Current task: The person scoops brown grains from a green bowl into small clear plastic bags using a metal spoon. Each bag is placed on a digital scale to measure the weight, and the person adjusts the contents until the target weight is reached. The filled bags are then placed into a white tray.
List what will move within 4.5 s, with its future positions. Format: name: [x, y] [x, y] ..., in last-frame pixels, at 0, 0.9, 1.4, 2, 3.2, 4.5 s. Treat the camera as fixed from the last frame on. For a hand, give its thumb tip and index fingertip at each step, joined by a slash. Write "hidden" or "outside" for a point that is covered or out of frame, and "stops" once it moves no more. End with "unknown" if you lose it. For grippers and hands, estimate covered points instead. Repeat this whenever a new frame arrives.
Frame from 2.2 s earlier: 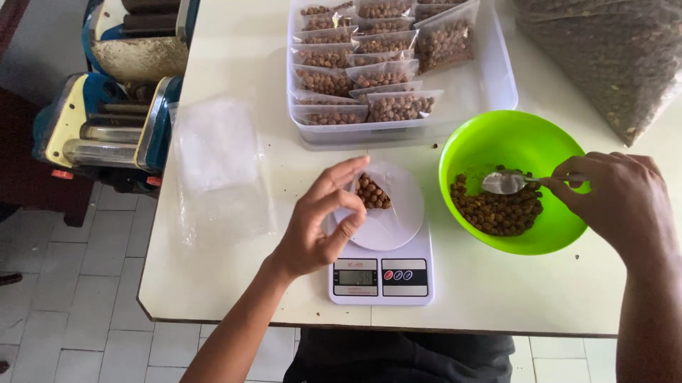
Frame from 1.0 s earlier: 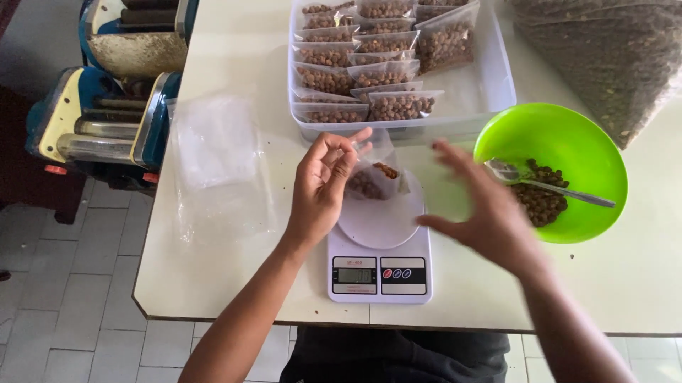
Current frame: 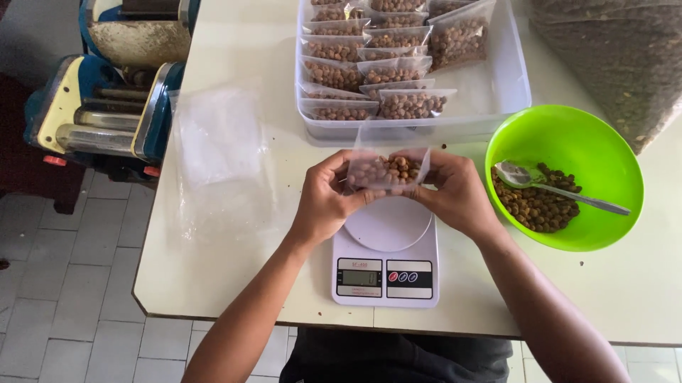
small clear plastic bag of brown grains: [388, 166] [395, 177] [386, 195] [385, 199] [388, 205] [385, 205]
left hand: [387, 196]/[378, 156] [379, 184]/[385, 177] [372, 236]/[375, 227] [363, 243]/[377, 222] [344, 243]/[371, 204] [370, 256]/[378, 254]
right hand: [392, 192]/[395, 154] [407, 181]/[411, 170] [411, 223]/[406, 220] [415, 233]/[405, 222] [433, 222]/[413, 195] [398, 254]/[395, 252]

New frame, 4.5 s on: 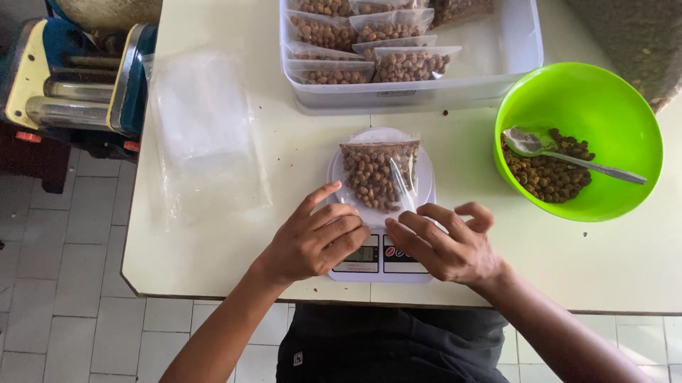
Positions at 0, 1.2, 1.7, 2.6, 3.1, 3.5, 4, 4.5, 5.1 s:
left hand: [365, 231]/[373, 229] [380, 225]/[378, 220] [374, 234]/[378, 222] [274, 220]/[277, 219] [291, 226]/[290, 232] [295, 229]/[295, 234] [350, 182]/[370, 158] [355, 189]/[371, 159] [291, 225]/[294, 229]
right hand: [395, 228]/[391, 226] [398, 236]/[389, 204] [407, 232]/[401, 219] [446, 260]/[449, 262] [345, 336]/[349, 298] [457, 275]/[457, 282] [419, 189]/[402, 161] [421, 188]/[398, 164] [509, 249]/[481, 250]

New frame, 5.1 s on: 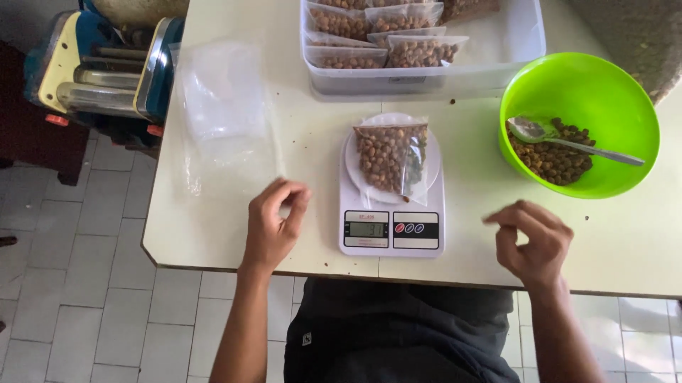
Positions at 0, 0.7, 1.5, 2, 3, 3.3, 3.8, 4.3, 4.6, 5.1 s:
small clear plastic bag of brown grains: [391, 160] [391, 160] [391, 160] [391, 160] [391, 160] [389, 160] [410, 170] [399, 124] [397, 137] [398, 141]
metal spoon: [573, 146] [573, 146] [577, 119] [577, 141] [604, 148] [607, 148] [614, 134] [609, 110] [586, 97] [492, 101]
left hand: [308, 192]/[310, 198] [314, 199]/[311, 208] [313, 198]/[313, 204] [313, 197]/[312, 203] [380, 215]/[355, 206] [382, 192]/[369, 187] [421, 136]/[405, 154] [388, 76]/[395, 87] [385, 81]/[392, 97] [389, 78]/[383, 108]
right hand: [512, 222]/[486, 223] [619, 178]/[589, 177] [604, 119]/[599, 115] [597, 140]/[587, 134] [613, 152]/[630, 147] [612, 153]/[631, 144] [625, 141]/[642, 135] [634, 110]/[651, 102] [603, 98]/[621, 89] [508, 108]/[527, 90]

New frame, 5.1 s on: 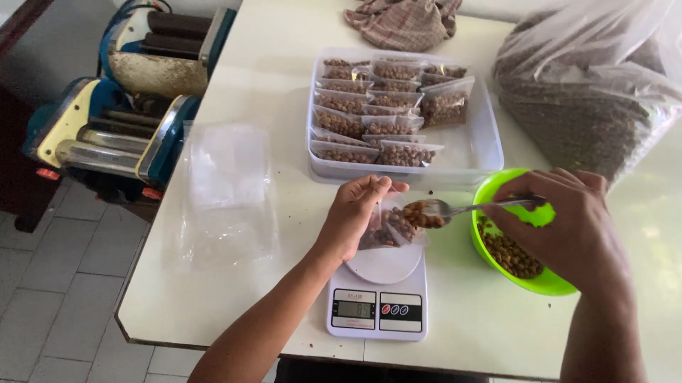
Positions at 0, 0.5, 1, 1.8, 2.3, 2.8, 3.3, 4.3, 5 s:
small clear plastic bag of brown grains: [390, 227] [402, 241] [384, 222] [396, 227] [404, 229] [410, 228] [415, 227] [391, 216] [403, 201]
metal spoon: [473, 207] [476, 214] [488, 210] [472, 205] [478, 218] [484, 218] [481, 222] [414, 181] [451, 188]
left hand: [388, 179]/[383, 202] [398, 196]/[386, 221] [387, 192]/[366, 197] [399, 236]/[412, 191] [412, 243]/[428, 202] [417, 236]/[438, 203] [417, 235]/[443, 202] [386, 204]/[395, 210] [395, 217]/[378, 142]
right hand: [486, 215]/[500, 202] [488, 222]/[505, 210] [503, 216]/[515, 207] [485, 211]/[499, 204] [491, 222]/[503, 208] [501, 220]/[515, 212] [500, 217]/[507, 215] [426, 186]/[417, 174] [429, 188]/[426, 182]

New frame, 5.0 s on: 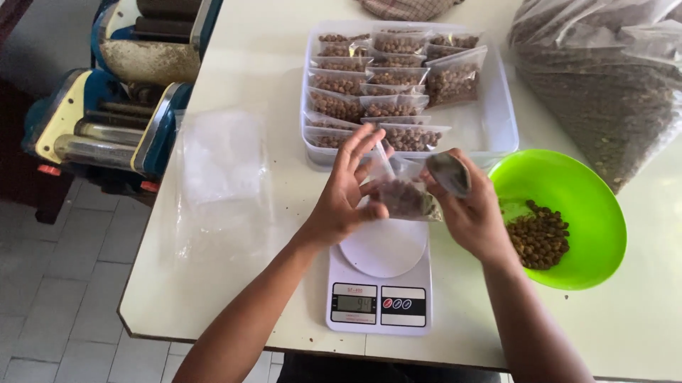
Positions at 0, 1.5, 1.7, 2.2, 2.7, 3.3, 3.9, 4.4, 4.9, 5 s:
small clear plastic bag of brown grains: [404, 191] [381, 167] [380, 161] [385, 166] [385, 164] [387, 176] stops
metal spoon: [453, 179] [481, 147] [493, 146] [501, 155] [511, 156] [535, 164] [549, 154] [541, 151] [544, 151] [537, 149]
left hand: [387, 216]/[370, 130] [394, 202]/[381, 144] [391, 202]/[378, 144] [394, 212]/[382, 135] [388, 199]/[379, 140] [390, 196]/[387, 165] [368, 163]/[373, 156] [356, 159]/[358, 152] [382, 183]/[384, 160] [378, 176]/[384, 161]
right hand: [429, 179]/[425, 172] [394, 204]/[439, 185] [397, 199]/[445, 184] [396, 202]/[448, 189] [399, 198]/[448, 192] [405, 189]/[457, 195] [421, 166]/[469, 194] stops

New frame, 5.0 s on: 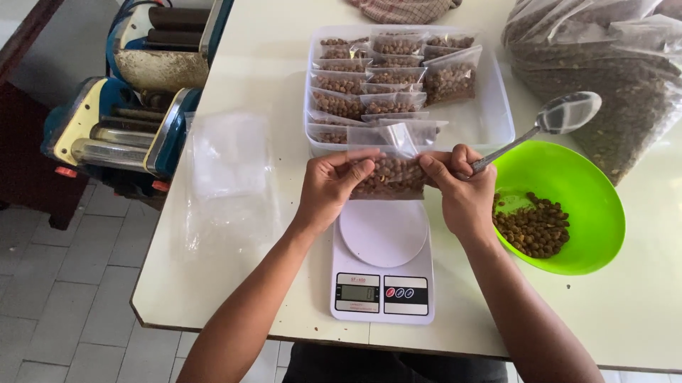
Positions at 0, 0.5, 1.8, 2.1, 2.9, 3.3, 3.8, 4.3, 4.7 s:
small clear plastic bag of brown grains: [388, 168] [388, 175] [384, 218] stops
metal spoon: [527, 134] [544, 137] [428, 221] [433, 220] [531, 289] [508, 263] [581, 229] [564, 201] [550, 199]
left hand: [376, 164]/[382, 150] [371, 158]/[378, 155] [356, 248]/[365, 240] [355, 247]/[367, 244] [268, 272]/[282, 280] [255, 272]/[270, 277] [264, 272]/[278, 273] [313, 276]/[315, 274] [376, 260]/[359, 264]
right hand: [422, 155]/[461, 178] [427, 157]/[476, 180] [425, 247]/[418, 232] [424, 247]/[448, 256] [517, 302]/[528, 324] [524, 278]/[529, 313] [623, 259]/[610, 265] [587, 201]/[612, 195] [577, 204]/[606, 180]

